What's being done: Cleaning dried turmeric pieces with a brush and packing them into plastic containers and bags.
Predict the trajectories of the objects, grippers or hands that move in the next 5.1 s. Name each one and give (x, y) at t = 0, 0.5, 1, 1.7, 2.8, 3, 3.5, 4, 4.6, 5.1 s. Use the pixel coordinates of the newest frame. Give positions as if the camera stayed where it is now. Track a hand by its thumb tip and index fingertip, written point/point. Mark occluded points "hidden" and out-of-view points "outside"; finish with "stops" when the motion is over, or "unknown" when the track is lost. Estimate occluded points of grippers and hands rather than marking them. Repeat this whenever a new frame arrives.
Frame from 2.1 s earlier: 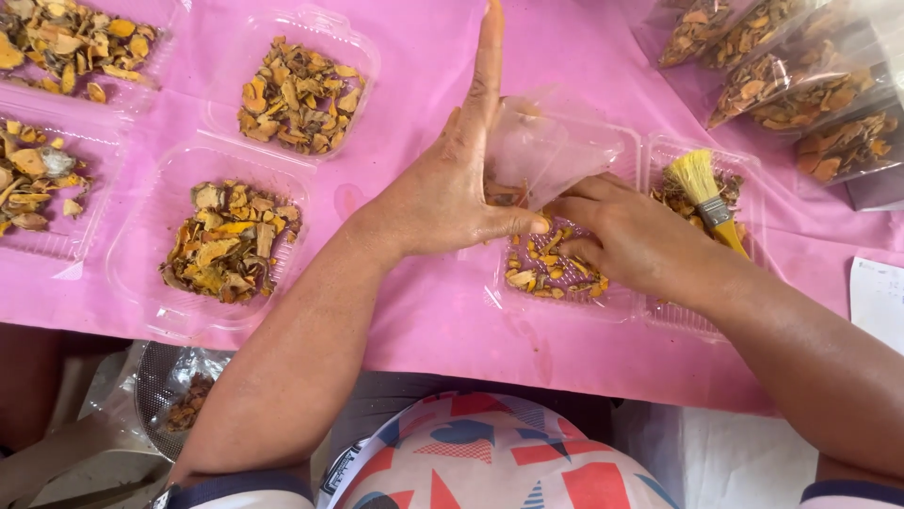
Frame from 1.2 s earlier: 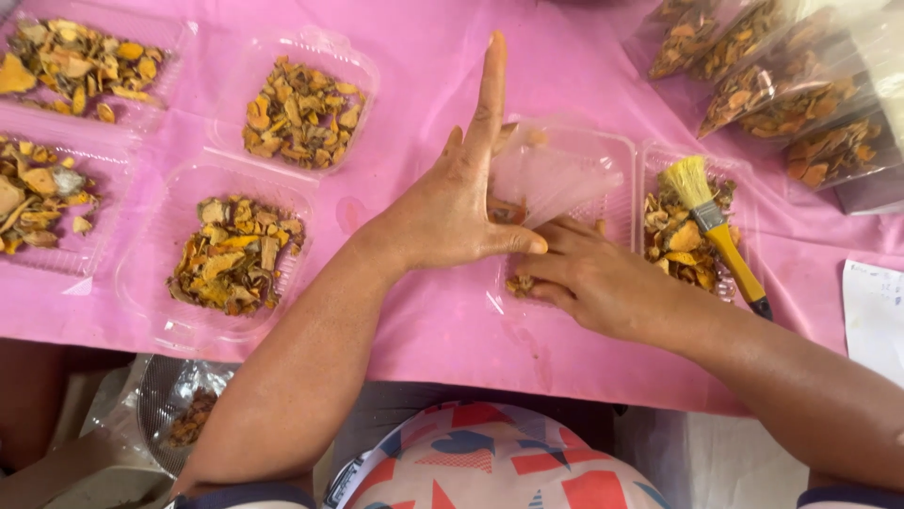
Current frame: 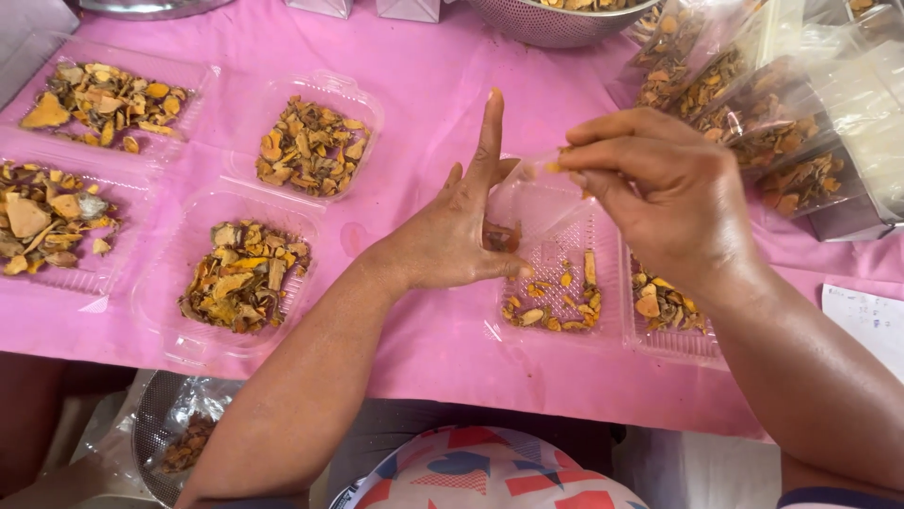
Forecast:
clear plastic bag: (534, 209) (536, 212) (537, 216) (536, 217) (530, 238) (529, 244) (541, 225) (534, 212) stops
left hand: (527, 270)/(489, 99) (528, 275)/(494, 103) (531, 280)/(496, 104) (529, 277)/(500, 106) (543, 280)/(501, 109) (546, 299)/(520, 123) (542, 300)/(521, 120) (525, 260)/(494, 104) stops
right hand: (575, 169)/(562, 158) (597, 188)/(592, 157) (592, 319)/(554, 282) (618, 248)/(602, 236) (559, 304)/(554, 255) (556, 273)/(546, 242) (570, 204)/(571, 199) (554, 244)/(551, 239) (529, 303)/(518, 306) (555, 306)/(519, 300)

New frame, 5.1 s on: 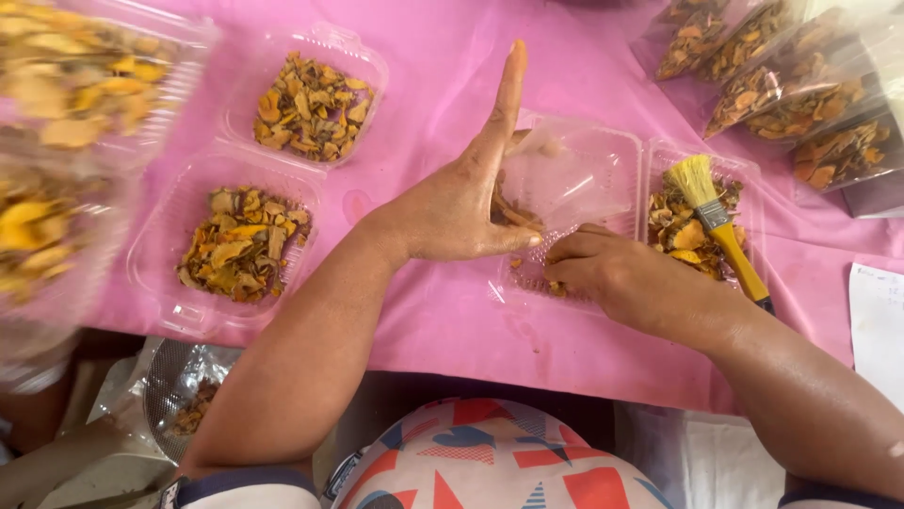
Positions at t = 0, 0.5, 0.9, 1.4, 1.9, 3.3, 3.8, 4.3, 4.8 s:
clear plastic bag: (554, 181) (561, 189) (561, 190) (548, 198) (539, 166) (549, 178) (546, 179) (547, 179) (553, 183)
left hand: (535, 238)/(513, 53) (539, 251)/(517, 64) (547, 258)/(528, 70) (541, 251)/(531, 63) (541, 212)/(477, 42) (546, 232)/(498, 55) (549, 232)/(501, 60) (550, 236)/(500, 60) (553, 240)/(507, 63)
right hand: (567, 281)/(530, 274) (645, 176)/(646, 145) (610, 146)/(598, 131) (582, 173)/(570, 143) (640, 172)/(632, 162) (587, 269)/(575, 264) (611, 286)/(632, 298) (637, 250)/(626, 273) (592, 263)/(566, 247)

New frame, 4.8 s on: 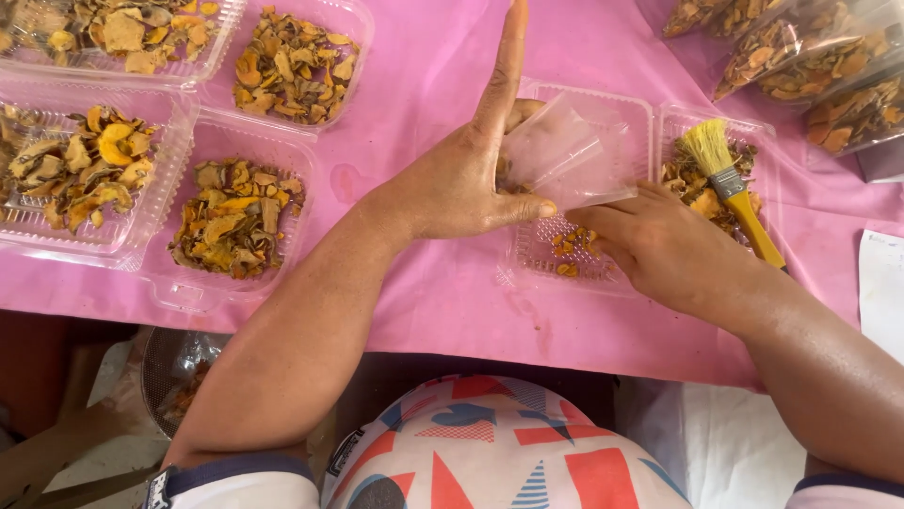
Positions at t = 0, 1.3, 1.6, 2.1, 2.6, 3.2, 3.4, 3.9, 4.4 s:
clear plastic bag: (557, 153) (556, 162) (561, 169) stops
left hand: (556, 214)/(506, 16) (552, 218)/(516, 16) (552, 232)/(524, 19) (552, 240)/(528, 24) (551, 244)/(534, 26) (555, 242)/(529, 29) (558, 239)/(536, 30) stops
right hand: (597, 238)/(568, 222) (634, 246)/(570, 235) (598, 236)/(581, 239) (626, 151)/(625, 141) (612, 144)/(582, 140) (633, 233)/(622, 253) (606, 235)/(603, 253) (576, 243)/(570, 251) (615, 127)/(608, 130)

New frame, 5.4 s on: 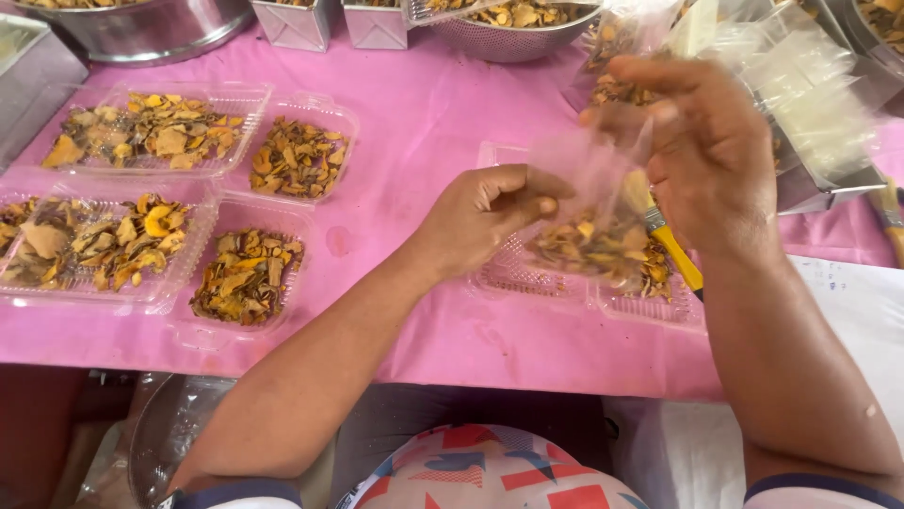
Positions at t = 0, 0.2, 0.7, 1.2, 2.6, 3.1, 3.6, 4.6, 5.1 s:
clear plastic bag: (590, 205) (569, 171) (749, 45) hidden hidden hidden hidden hidden hidden
yellow-handled brush: (664, 236) (664, 236) (664, 236) (664, 236) (664, 236) (590, 245) (568, 261) (638, 213) (653, 210)
clear plastic clamshell container: (590, 236) (590, 236) (590, 236) (590, 236) (590, 236) (519, 242) (512, 239) (521, 233) (521, 230)
left hand: (552, 207)/(567, 190) (540, 175)/(547, 167) (525, 228)/(591, 219) (566, 318)/(637, 309) (573, 310)/(589, 305) (520, 331)/(527, 328) (488, 325)/(510, 316) (500, 309)/(513, 314) (502, 308)/(507, 319)
right hand: (640, 126)/(627, 94) (574, 209)/(608, 117) outside unknown

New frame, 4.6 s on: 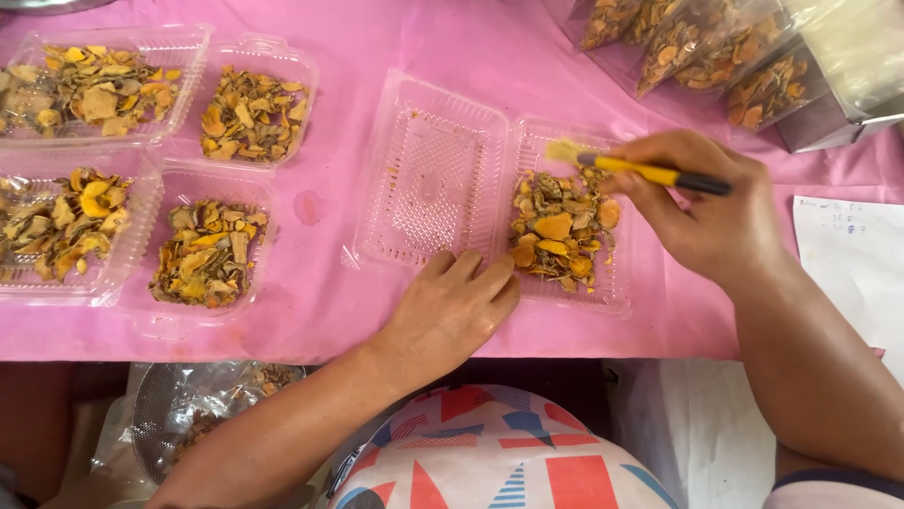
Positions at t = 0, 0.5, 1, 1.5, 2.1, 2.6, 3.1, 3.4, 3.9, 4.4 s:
yellow-handled brush: (638, 168) (656, 163) (682, 130) (607, 176) (672, 200) (619, 150) (623, 170) (706, 132) (722, 108) (663, 145)
left hand: (485, 286)/(499, 290) (486, 286)/(493, 296) (493, 289)/(517, 268) (492, 289)/(515, 269) (485, 286)/(502, 279) (482, 285)/(500, 279) (484, 285)/(498, 276) (501, 287)/(518, 266) (539, 237)/(539, 249) (501, 242)/(514, 254)
right hand: (611, 183)/(616, 160) (630, 179)/(630, 159) (665, 134)/(666, 134) (603, 174)/(600, 169) (640, 203)/(639, 194) (591, 160)/(595, 162) (606, 168)/(599, 167) (702, 116)/(692, 114) (714, 92)/(720, 92) (650, 138)/(642, 136)

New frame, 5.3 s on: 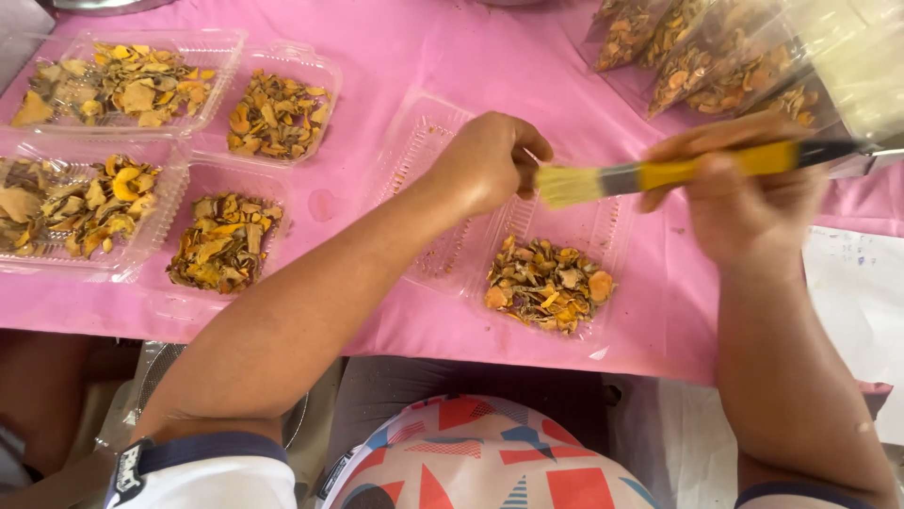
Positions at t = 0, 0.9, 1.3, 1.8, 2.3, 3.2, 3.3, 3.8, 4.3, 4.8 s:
yellow-handled brush: (692, 170) (740, 129) (672, 143) (667, 146) (671, 150) (661, 157) (662, 157) (621, 175) (659, 189) (688, 194)
dried turmeric slice: (538, 180) (577, 155) (574, 169) (562, 179) (562, 179) (562, 179) (562, 179) hidden hidden hidden
left hand: (528, 176)/(550, 160) (538, 163)/(566, 123) (552, 162)/(566, 150) (557, 245)/(545, 246) (551, 253)/(539, 244) (502, 265)/(515, 273) (504, 259)/(514, 271) (494, 254)/(504, 262) (521, 222)/(527, 210) (524, 209)/(526, 196)
right hand: (711, 153)/(708, 145) (737, 105)/(739, 119) (664, 125)/(655, 138) (655, 128)/(649, 152) (656, 135)/(649, 151) (649, 143)/(643, 167) (648, 145)/(643, 158) (614, 161)/(607, 161) (675, 182)/(665, 171) (695, 176)/(688, 178)

